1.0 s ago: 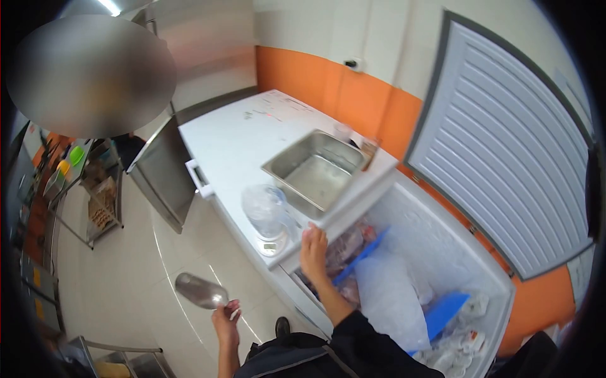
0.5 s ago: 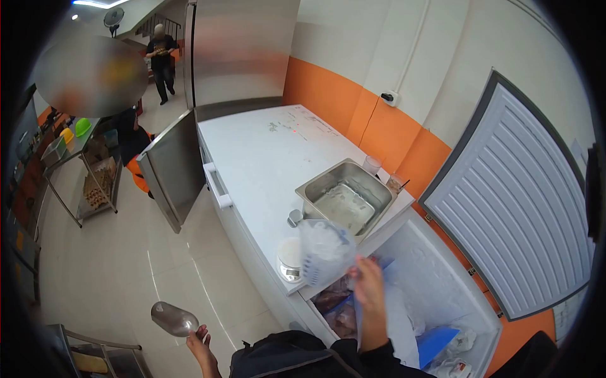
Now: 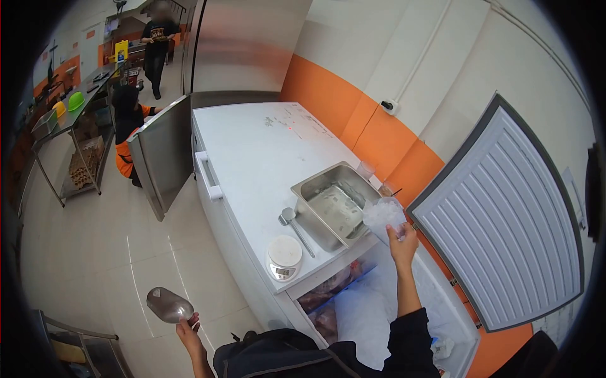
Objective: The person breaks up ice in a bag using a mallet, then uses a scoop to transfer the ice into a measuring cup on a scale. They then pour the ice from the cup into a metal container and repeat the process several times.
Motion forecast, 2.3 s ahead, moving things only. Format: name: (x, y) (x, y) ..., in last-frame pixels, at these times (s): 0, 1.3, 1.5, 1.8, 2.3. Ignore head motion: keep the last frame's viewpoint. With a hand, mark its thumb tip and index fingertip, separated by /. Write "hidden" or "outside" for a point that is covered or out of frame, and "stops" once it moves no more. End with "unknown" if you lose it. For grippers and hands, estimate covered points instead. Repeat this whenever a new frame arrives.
clear plastic measuring cup: (384, 218) (371, 199) (314, 222) (296, 237) (291, 243)
right hand: (389, 228)/(398, 232) (378, 230)/(376, 233) (333, 246)/(332, 249) (314, 255)/(313, 259) (316, 258)/(320, 256)

